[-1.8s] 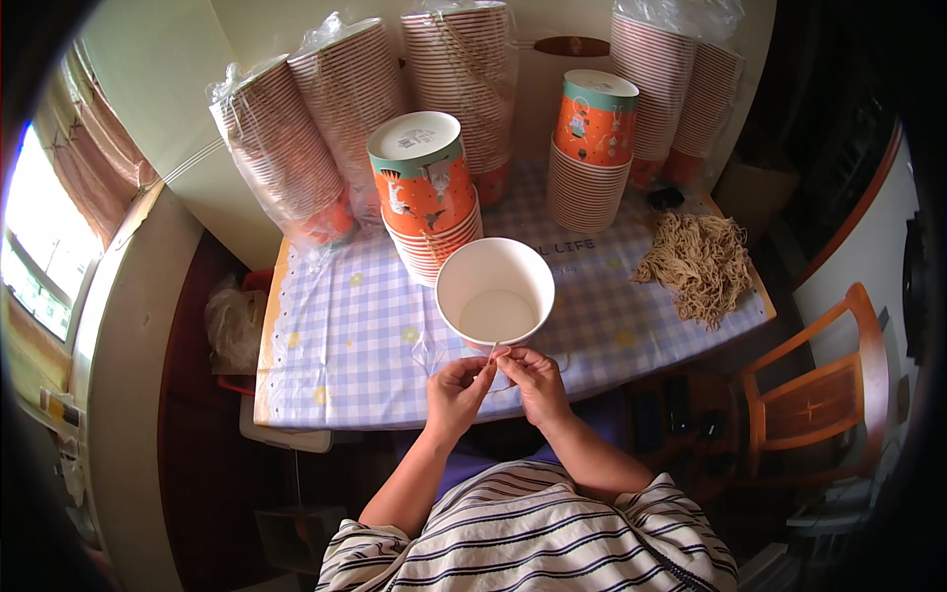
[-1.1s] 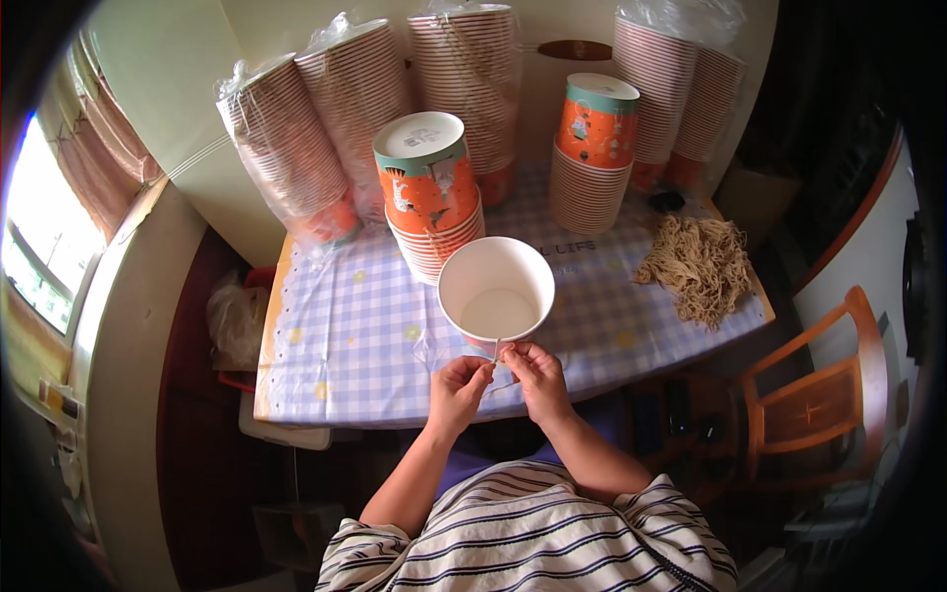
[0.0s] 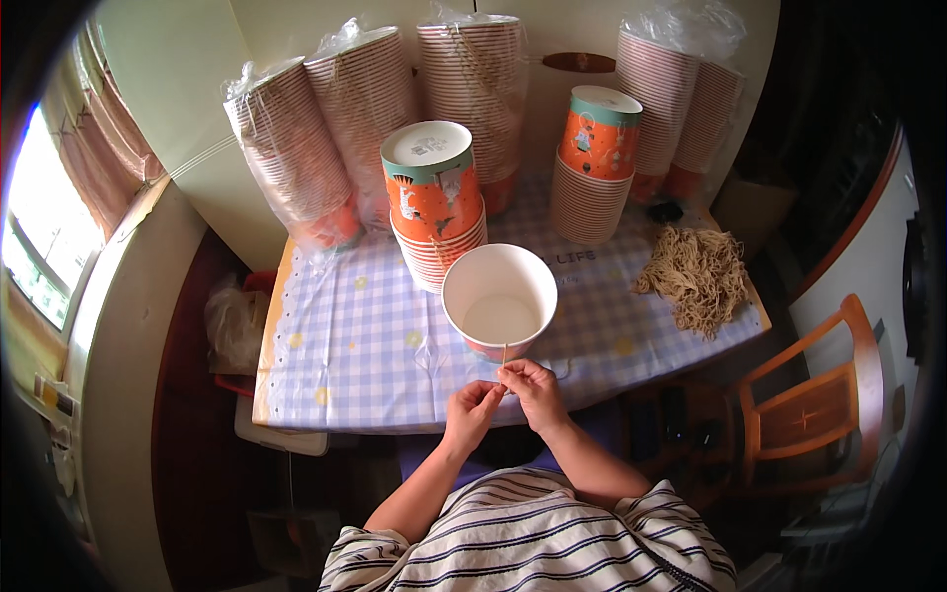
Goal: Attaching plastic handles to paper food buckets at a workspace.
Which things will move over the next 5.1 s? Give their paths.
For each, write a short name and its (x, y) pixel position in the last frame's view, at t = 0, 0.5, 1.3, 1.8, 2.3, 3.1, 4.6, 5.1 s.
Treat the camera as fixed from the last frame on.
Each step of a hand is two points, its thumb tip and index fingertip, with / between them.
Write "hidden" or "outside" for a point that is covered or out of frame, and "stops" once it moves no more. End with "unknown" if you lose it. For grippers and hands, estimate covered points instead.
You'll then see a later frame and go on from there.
orange paper bucket with white interior: (500, 300) (500, 300) (500, 290) (495, 290) (500, 290) (499, 288) (530, 295) (530, 295)
left hand: (500, 385)/(504, 389) (509, 401)/(508, 402) (497, 348)/(508, 328) (499, 341)/(515, 325) (507, 349)/(518, 327) (508, 342)/(518, 321) (513, 393)/(521, 387) (492, 390)/(508, 407)
right hand: (502, 372)/(499, 371) (505, 346)/(501, 346) (514, 355)/(508, 355) (520, 349)/(518, 350) (512, 347)/(506, 351) (514, 346)/(509, 352) (498, 413)/(500, 371) (519, 398)/(518, 399)

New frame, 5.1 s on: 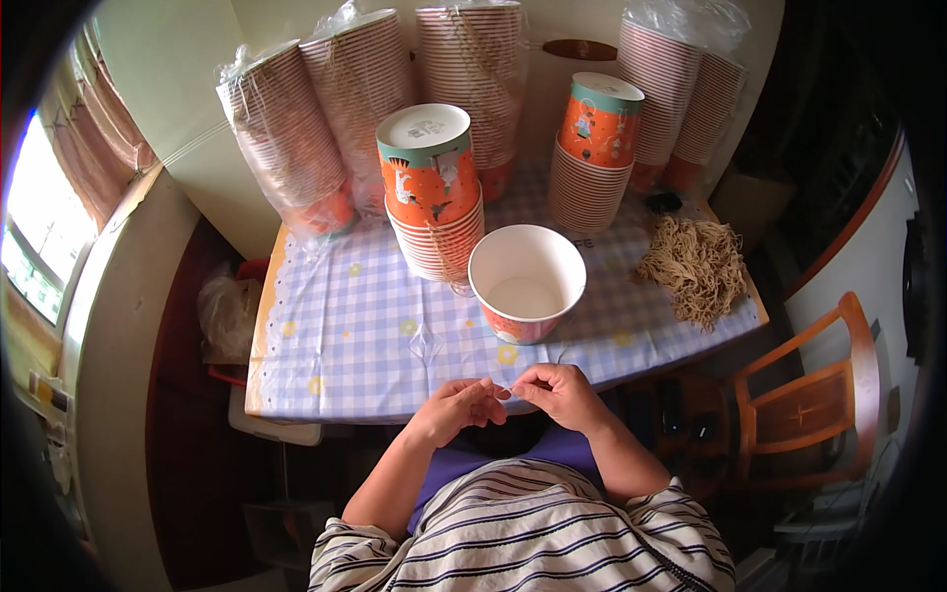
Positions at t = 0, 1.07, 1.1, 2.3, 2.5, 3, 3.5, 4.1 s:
orange paper bucket with white interior: (527, 283) (527, 283) (527, 283) (519, 301) (518, 305) stops
left hand: (488, 380)/(505, 397) (495, 396)/(496, 401) (496, 397)/(496, 400) (471, 269)/(473, 265) (472, 274)/(478, 271) (481, 269)/(473, 269) (478, 272)/(476, 269) (478, 256)/(467, 271)
right hand: (516, 387)/(515, 389) (507, 397)/(508, 389) (508, 397)/(510, 389) (561, 278)/(563, 279) stops

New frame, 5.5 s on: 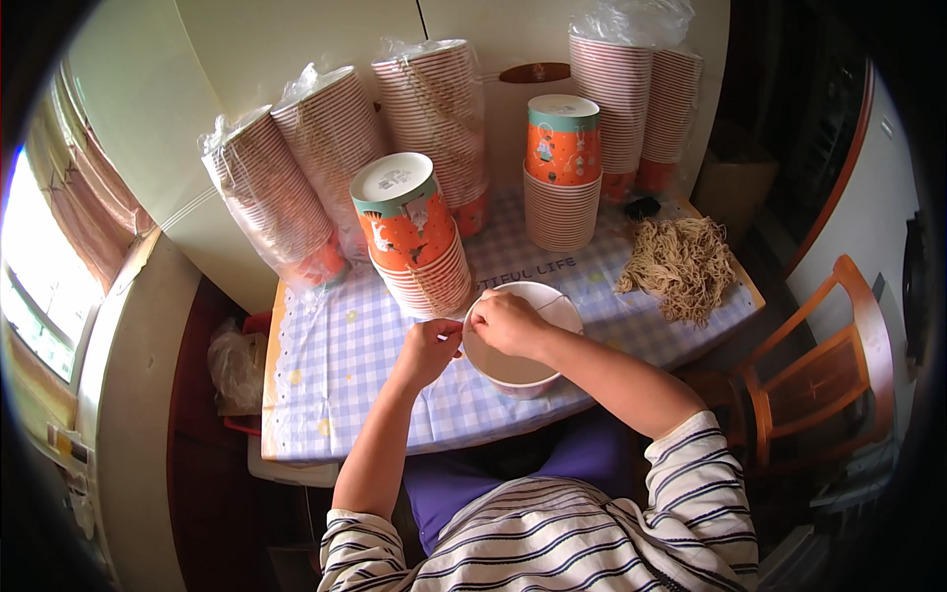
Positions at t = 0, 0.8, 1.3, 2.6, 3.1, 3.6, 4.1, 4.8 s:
orange paper bucket with white interior: (522, 342) (528, 347) (530, 333) (530, 338) (529, 337) (528, 335) (519, 329) (506, 325)
tan twine handle: (536, 308) (549, 334) (519, 364) (494, 369) (504, 377) (495, 385) (494, 382) (488, 345)
left hand: (460, 334)/(464, 330) (463, 391)/(474, 393) (475, 394)/(482, 399) (498, 379)/(502, 374) (489, 381)/(490, 380) (488, 393)/(482, 389) stops
right hand: (477, 324)/(478, 327) (504, 408)/(499, 370) (536, 372)/(524, 355) (482, 370)/(476, 368) (509, 372)/(508, 368) (505, 396)/(513, 392) (510, 399)/(510, 390) (512, 389)/(500, 389)

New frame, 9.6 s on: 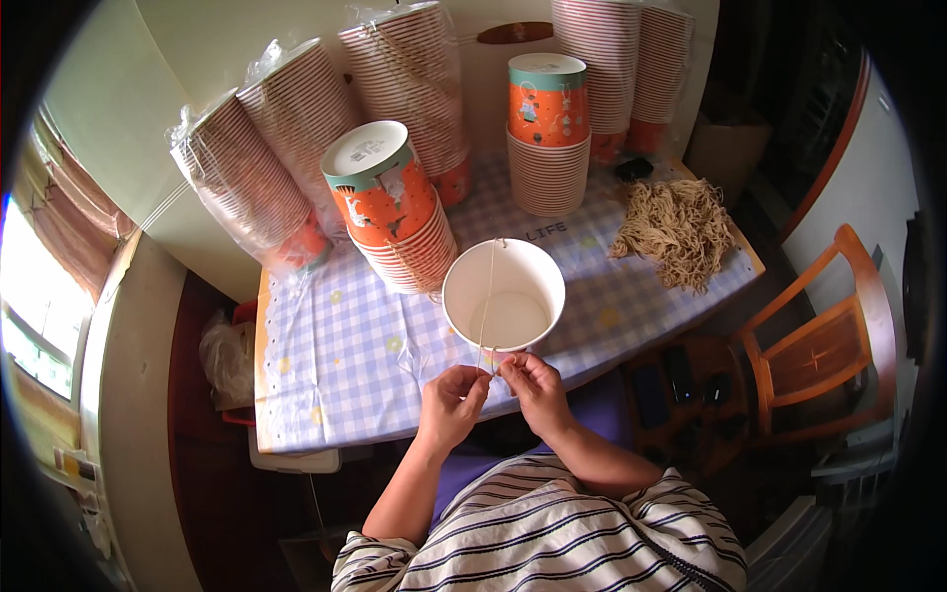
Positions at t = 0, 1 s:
right hand: (504, 365)/(499, 366) (490, 379)/(487, 377)

